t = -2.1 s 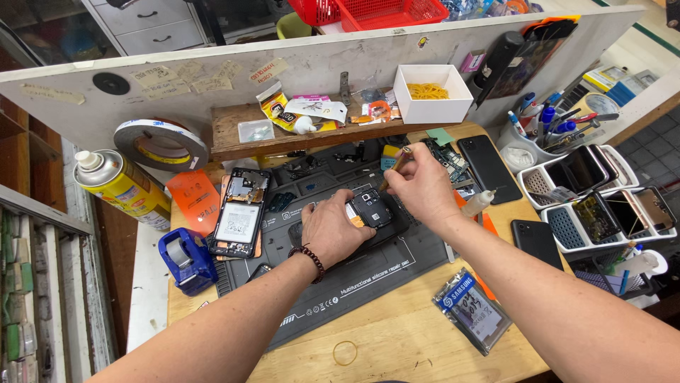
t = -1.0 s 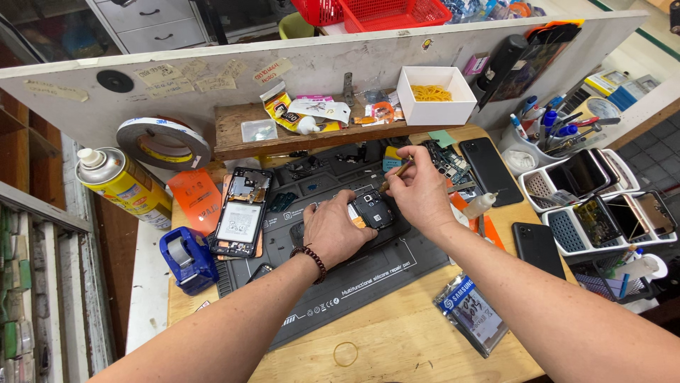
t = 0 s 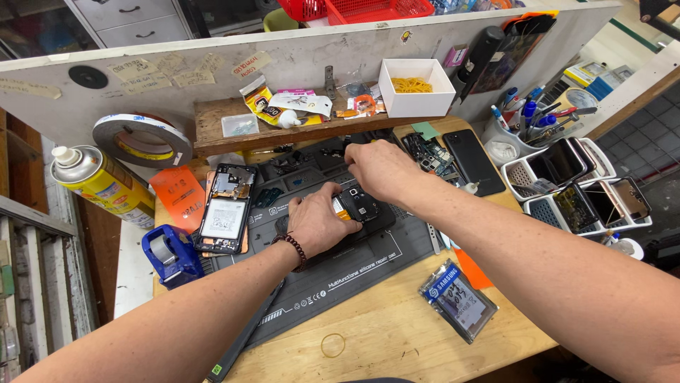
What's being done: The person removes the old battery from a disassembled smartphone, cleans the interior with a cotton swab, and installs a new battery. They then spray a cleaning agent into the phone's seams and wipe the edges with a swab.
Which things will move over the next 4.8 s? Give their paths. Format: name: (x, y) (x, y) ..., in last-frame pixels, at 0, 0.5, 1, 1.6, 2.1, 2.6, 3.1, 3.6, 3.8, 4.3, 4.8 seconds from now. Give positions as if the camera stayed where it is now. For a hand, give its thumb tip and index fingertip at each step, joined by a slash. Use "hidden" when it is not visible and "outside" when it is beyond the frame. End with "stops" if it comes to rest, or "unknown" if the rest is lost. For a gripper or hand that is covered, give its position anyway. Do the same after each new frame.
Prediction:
gold precision screwdriver: hidden hidden hidden hidden (374, 167) (375, 166) hidden hidden hidden hidden (408, 240)
left hand: (361, 229)/(340, 193) (359, 229)/(337, 192) (355, 232)/(334, 195) (358, 230)/(338, 195) (361, 232)/(339, 196) (358, 209)/(336, 177) (345, 172)/(337, 174) (352, 236)/(341, 196) (355, 240)/(342, 191) (357, 232)/(337, 191) (355, 233)/(334, 187)
right hand: (351, 169)/(352, 163) (352, 165)/(335, 162) (349, 164)/(341, 165) (365, 174)/(357, 167) (376, 169)/(363, 157) (382, 157)/(382, 148) (370, 195)/(362, 182) (364, 229)/(360, 196) (362, 230)/(367, 207) (370, 185)/(362, 171) (419, 195)/(417, 186)

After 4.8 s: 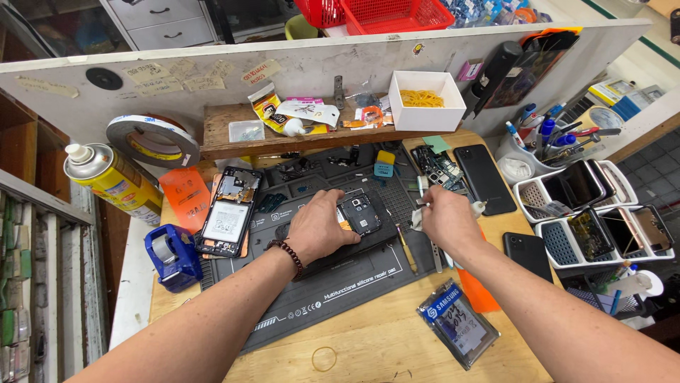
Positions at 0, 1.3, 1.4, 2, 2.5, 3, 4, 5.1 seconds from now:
opened smartphone with orange flex cable: (337, 222) (336, 222) (337, 221) (335, 222) (336, 221) (336, 223) (337, 224) (353, 220)
black plastic motherboard cover: (360, 214) (360, 214) (360, 214) (359, 213) (361, 210) (393, 176) (390, 192) hidden
small thin metal pick: (423, 205) (368, 235) (369, 235) (368, 233) (390, 214) (429, 177) (421, 220) hidden
left hand: (358, 242)/(340, 195) (359, 241)/(344, 197) (359, 240)/(344, 196) (363, 234)/(344, 198) (363, 230)/(343, 202) (364, 244)/(342, 195) (354, 248)/(333, 212) (369, 234)/(344, 208)
right hand: (426, 208)/(425, 199) (373, 239)/(374, 237) (375, 239)/(376, 238) (372, 239)/(376, 235) (379, 218)/(392, 226) (407, 182)/(410, 185) (419, 231)/(424, 222) (381, 187)/(378, 185)

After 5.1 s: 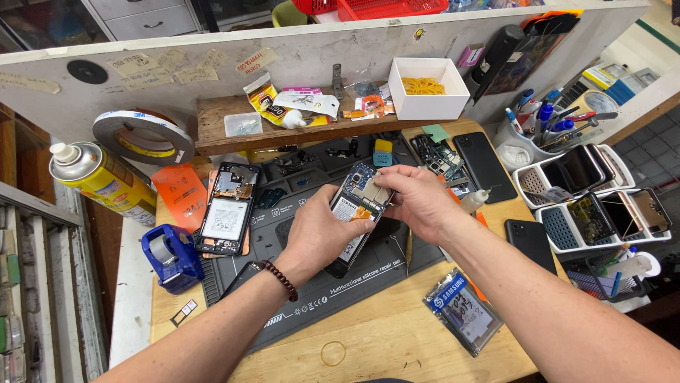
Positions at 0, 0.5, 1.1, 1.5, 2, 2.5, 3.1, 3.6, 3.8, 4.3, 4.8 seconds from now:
left hand: (371, 227)/(344, 202) (355, 203)/(360, 199) (358, 206)/(359, 196) (358, 203)/(360, 193) (352, 209)/(356, 200) (351, 210)/(356, 202) (350, 210)/(355, 203) (351, 216)/(353, 203) (355, 212)/(355, 204) (356, 218)/(354, 206) (349, 213)/(355, 204)
right hand: (381, 178)/(378, 177) (376, 189)/(368, 184) (379, 192)/(378, 161) (378, 188)/(376, 157) (375, 195)/(373, 169) (374, 198)/(371, 173) (367, 202)/(367, 179) (368, 206)/(366, 186) (371, 207)/(375, 192) (377, 201)/(378, 188) (368, 202)/(367, 172)

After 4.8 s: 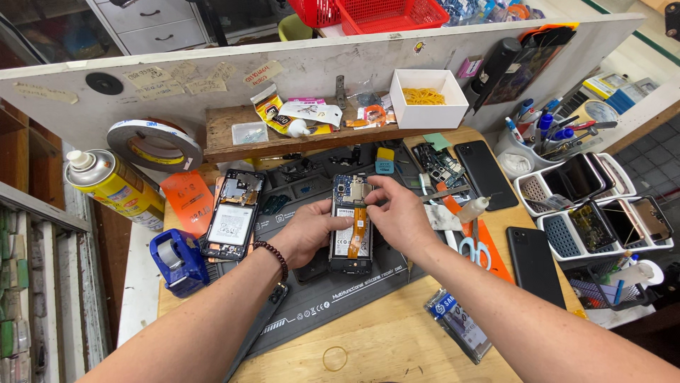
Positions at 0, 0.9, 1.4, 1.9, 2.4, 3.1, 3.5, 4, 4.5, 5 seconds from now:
opened smartphone with orange flex cable: (352, 223) (352, 226) (353, 224) (352, 227) (353, 224) (352, 223) (350, 221) (345, 217) (344, 264) (346, 227)
flat metal pry spatula: (445, 193) (445, 193) (445, 193) (445, 193) (424, 180) (424, 186) (406, 200) (388, 217) (355, 212) (396, 186)
left hand: (352, 220)/(358, 210) (352, 220)/(357, 211) (354, 220)/(358, 212) (353, 220)/(359, 213) (350, 219)/(355, 214) (349, 214)/(355, 211) (347, 213)/(352, 209) (303, 179)/(333, 199) (344, 236)/(353, 244) (348, 207)/(356, 207)
right hand: (371, 209)/(369, 179) (365, 210)/(356, 177) (364, 209)/(353, 176) (361, 211)/(345, 179) (418, 184)/(425, 181) (431, 193)/(435, 194) (398, 211)/(399, 213) (383, 225)/(383, 231) (361, 229)/(368, 233) (377, 194)/(374, 194)

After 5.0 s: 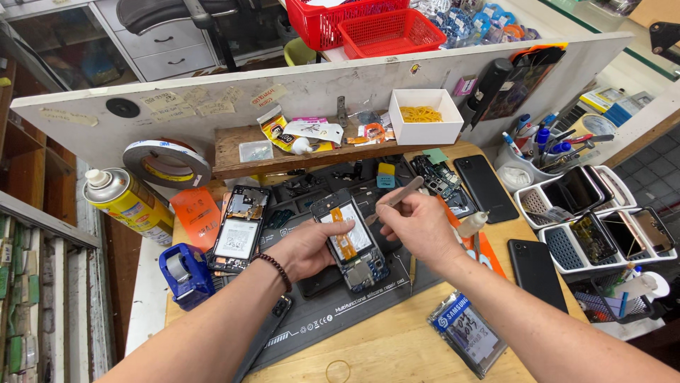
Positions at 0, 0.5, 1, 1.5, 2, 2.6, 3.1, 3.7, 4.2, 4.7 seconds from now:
flat metal pry spatula: (396, 199) (399, 198) (394, 199) (384, 203) (393, 204) (388, 214) (396, 197) (494, 212) (386, 206) (379, 202)
small translucent dropper bottle: (472, 224) (472, 224) (472, 224) (472, 224) (472, 224) (472, 224) (472, 224) (473, 220) (377, 215) (369, 217)
left hand: (351, 221)/(359, 221) (354, 223)/(360, 222) (353, 223)/(360, 218) (353, 221)/(359, 217) (355, 222)/(358, 222) (351, 224)/(357, 224) (353, 224)/(357, 223) (348, 215)/(356, 216) (340, 207)/(351, 209) (343, 208)/(350, 210)
right hand: (379, 208)/(377, 208) (387, 202)/(386, 198) (381, 201)/(377, 199) (372, 210)/(369, 206) (379, 203)/(371, 208) (379, 209)/(373, 212) (380, 197)/(374, 200) (459, 224)/(466, 219) (370, 222)/(380, 210) (363, 223)/(373, 213)

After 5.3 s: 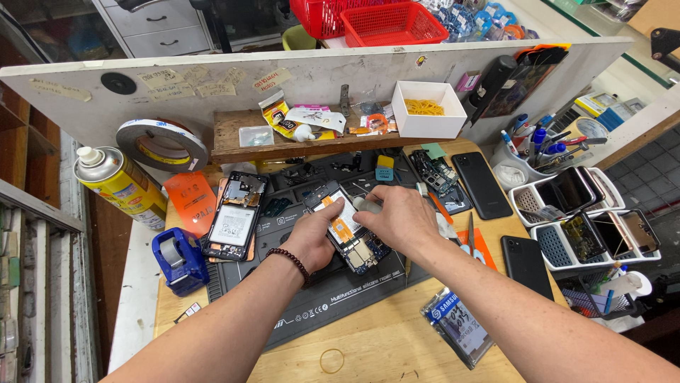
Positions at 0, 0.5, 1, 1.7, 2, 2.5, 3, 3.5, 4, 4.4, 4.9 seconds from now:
flat metal pry spatula: (378, 202) (379, 209) (379, 212) (381, 219) (427, 210) (488, 198) (482, 207) (471, 191) (386, 187) (374, 191) (384, 193)
small translucent dropper bottle: (369, 207) (381, 222) (382, 224) (386, 229) (412, 210) (468, 214) stops
right hand: (356, 218)/(369, 202) (370, 236)/(381, 219) (371, 238)/(385, 222) (374, 241)/(389, 224) (402, 222)/(412, 214) (467, 207)/(474, 207) (463, 216)/(493, 198) (473, 172)/(453, 193) (373, 189)/(368, 186) (362, 196)/(361, 192) (372, 190)/(368, 195)

